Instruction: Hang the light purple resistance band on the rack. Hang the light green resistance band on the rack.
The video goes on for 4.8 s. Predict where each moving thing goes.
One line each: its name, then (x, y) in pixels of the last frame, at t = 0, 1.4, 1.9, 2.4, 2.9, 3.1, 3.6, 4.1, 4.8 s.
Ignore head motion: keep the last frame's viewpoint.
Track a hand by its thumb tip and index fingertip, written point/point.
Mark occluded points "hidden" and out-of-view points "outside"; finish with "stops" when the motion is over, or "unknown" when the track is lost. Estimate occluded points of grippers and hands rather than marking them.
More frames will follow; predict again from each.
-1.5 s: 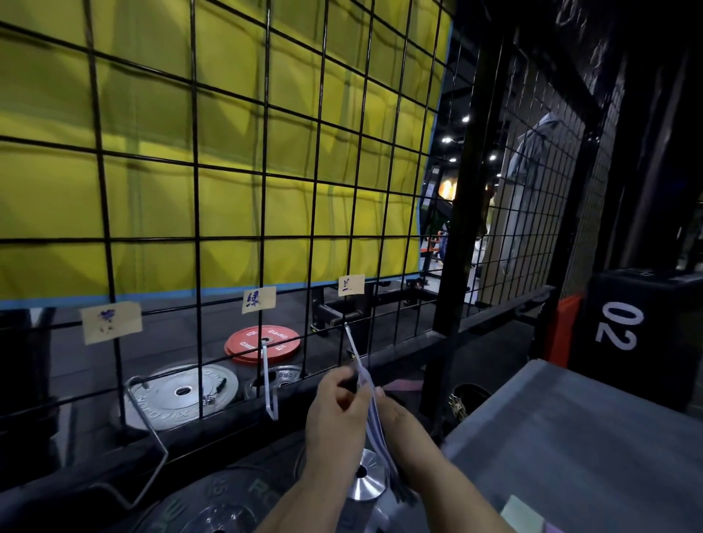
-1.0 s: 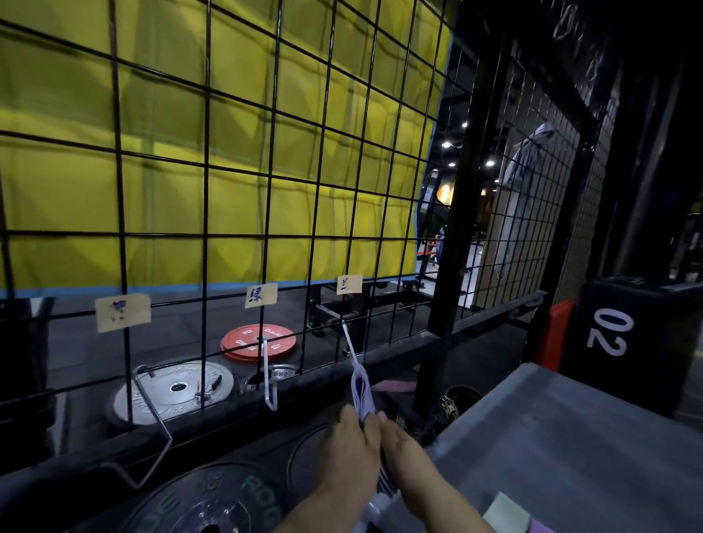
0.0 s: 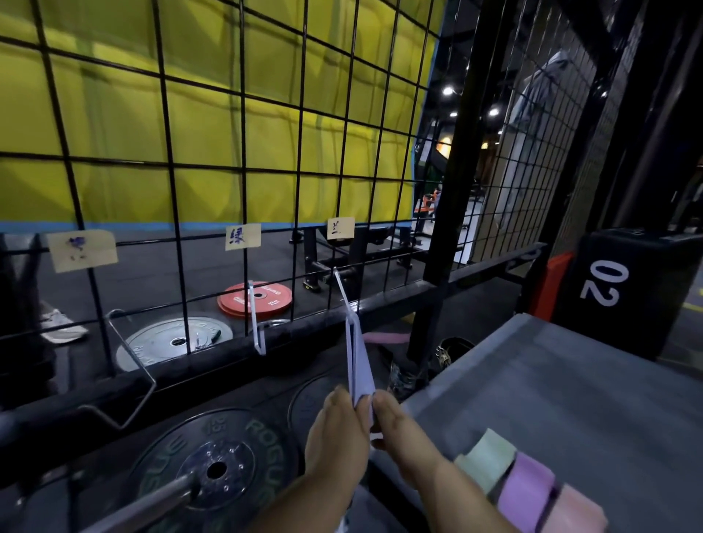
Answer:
light purple resistance band: (359, 365) (363, 389) (345, 384) stops
light green resistance band: (487, 458) (487, 458) (487, 458) (496, 460) (468, 445) (455, 442) (430, 501) outside (241, 431)
left hand: (364, 385)/(355, 398) (363, 414)/(359, 426) (379, 449)/(371, 459) (414, 458)/(398, 481) (441, 442)/(428, 418) (456, 449)/(431, 402) (420, 442)/(389, 430) (337, 398)/(331, 418) (238, 332)/(232, 341)
right hand: (372, 399)/(359, 413) (374, 408)/(361, 406) (461, 447)/(446, 451) (481, 470)/(479, 479) (481, 407)/(480, 425) (463, 397)/(466, 417) (428, 383)/(426, 400) (359, 392)/(372, 397) (267, 303)/(262, 303)

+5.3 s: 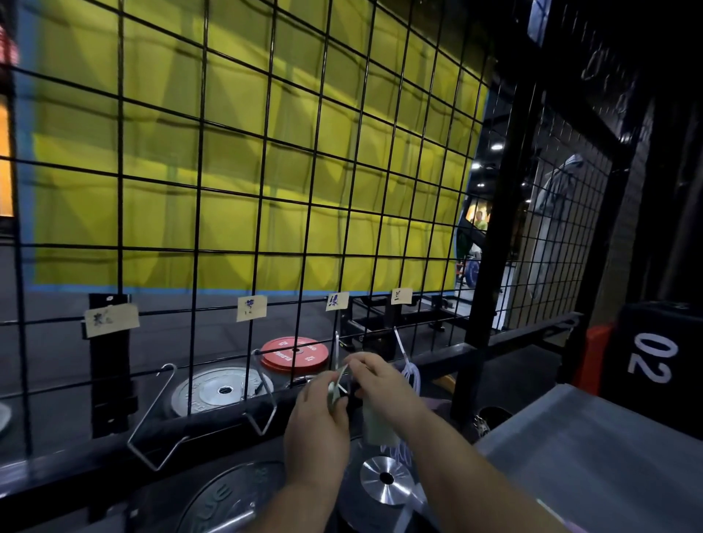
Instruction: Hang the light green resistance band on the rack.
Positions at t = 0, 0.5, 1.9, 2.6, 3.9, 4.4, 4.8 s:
light green resistance band: (376, 423) (371, 437) (359, 460) (351, 448) (368, 411) (369, 413) (373, 406)
left hand: (339, 397)/(338, 370) (346, 395)/(342, 358) (346, 393)/(347, 371) (349, 388)/(354, 382) (346, 376)/(352, 383) (350, 370)/(356, 377) (346, 365)/(356, 371)
right hand: (350, 361)/(340, 363) (362, 374)/(346, 389) (357, 397)/(340, 407) (362, 391)/(342, 401) (360, 375)/(357, 382) (343, 377)/(340, 391) (357, 371)/(359, 385)

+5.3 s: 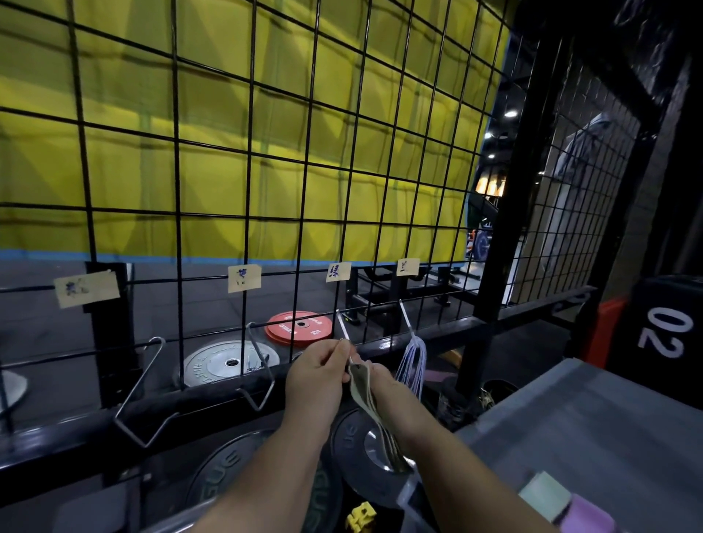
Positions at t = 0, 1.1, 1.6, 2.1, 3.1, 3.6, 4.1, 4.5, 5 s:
light green resistance band: (373, 412) (381, 397) (377, 397) (372, 416) (372, 414) (367, 402) (366, 408) stops
left hand: (344, 345)/(359, 356) (360, 365)/(364, 348) (355, 372)/(367, 348) (363, 372)/(357, 361) (371, 386)/(357, 396) (370, 397)/(364, 420) (385, 441)/(380, 456) (386, 447)/(380, 462) (381, 452)/(383, 474)
right hand: (352, 360)/(341, 371) (381, 375)/(380, 405) (381, 379)/(380, 410) (369, 395)/(359, 419) (374, 411)/(367, 433) (372, 414)/(368, 437) (384, 440)/(385, 463) (389, 452)/(391, 471) (388, 459)/(386, 471)

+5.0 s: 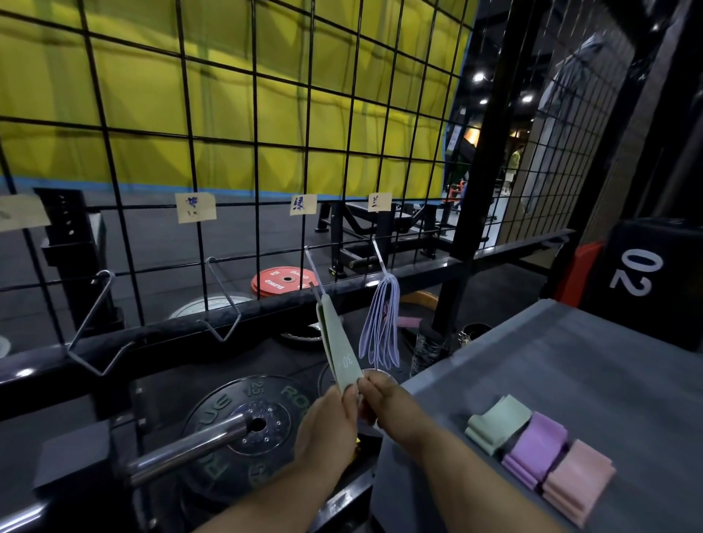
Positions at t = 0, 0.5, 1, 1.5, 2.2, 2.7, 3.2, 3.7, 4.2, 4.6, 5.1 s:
light green resistance band: (338, 343) (337, 344) (300, 336) (300, 336) (300, 336) (300, 336) (300, 336) hidden hidden hidden hidden
light green resistance band: (499, 422) (499, 422) (499, 422) (508, 411) (488, 396) (461, 385) (411, 394) (358, 348) (314, 318) (320, 326) (331, 334)
left hand: (352, 379)/(355, 399) (350, 380)/(358, 406) (409, 403)/(411, 423) (454, 413)/(450, 431) (484, 409)/(456, 367) (465, 388)/(435, 372) (385, 339)/(377, 350) (321, 312)/(318, 313) (297, 294)/(297, 289) (302, 296)/(307, 288) (310, 303)/(320, 280)
right hand: (359, 386)/(357, 396) (359, 383)/(357, 396) (438, 403)/(437, 417) (482, 426)/(492, 435) (498, 377)/(500, 388) (472, 360)/(475, 370) (399, 331)/(413, 343) (347, 313)/(354, 303) (317, 280)/(307, 265) (310, 287)/(302, 288) (335, 294)/(316, 291)

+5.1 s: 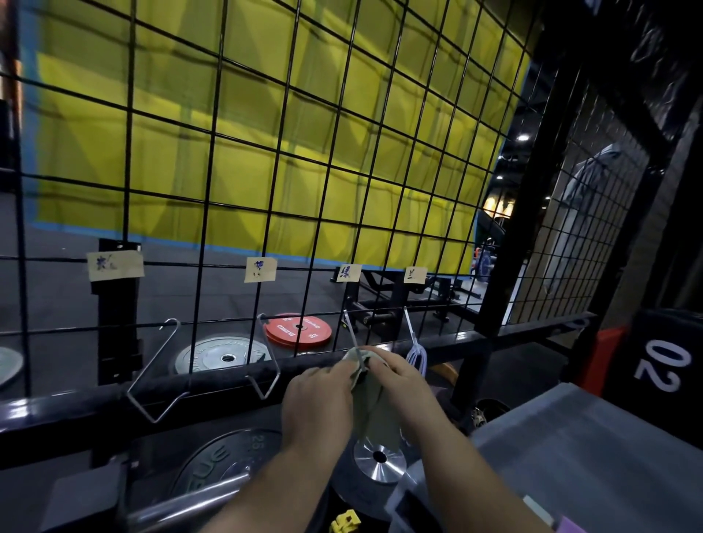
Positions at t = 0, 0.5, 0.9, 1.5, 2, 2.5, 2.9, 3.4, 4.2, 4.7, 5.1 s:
light green resistance band: (371, 407) (374, 405) (373, 409) (371, 409) (367, 416) (364, 416) (359, 412) (360, 414) (379, 399) (378, 393) (366, 424)
left hand: (346, 369)/(356, 346) (365, 380)/(361, 350) (359, 379)/(368, 348) (361, 369)/(358, 338) (351, 360)/(353, 336) (347, 364)/(351, 339) (350, 365)/(353, 347) (353, 359)/(361, 346) (347, 334)/(359, 346) (348, 337)/(359, 352) (358, 360)/(360, 352)
right hand: (369, 361)/(352, 356) (375, 360)/(365, 355) (373, 380)/(368, 348) (371, 362)/(359, 356) (367, 355)/(357, 355) (355, 360)/(353, 362) (360, 362)/(361, 368) (358, 352)/(349, 366) (361, 349)/(359, 359) (362, 355)/(365, 371) (362, 375)/(340, 376)

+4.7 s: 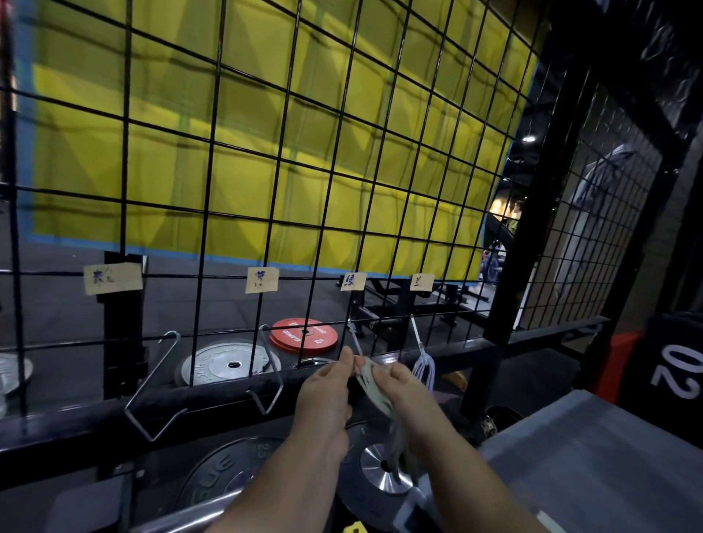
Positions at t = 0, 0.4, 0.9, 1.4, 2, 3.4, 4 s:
light green resistance band: (384, 407) (372, 440) (369, 429) (369, 422) (367, 421) (355, 420) (355, 420)
left hand: (352, 348)/(365, 364) (364, 372)/(365, 364) (369, 402)/(360, 422) (377, 444)/(363, 446) (368, 456)/(360, 455) (391, 496)/(384, 526) outside
right hand: (368, 367)/(370, 383) (367, 387)/(345, 388) (375, 429)/(357, 438) (377, 471)/(367, 473) (372, 472)/(361, 472) (401, 483)/(393, 497) outside

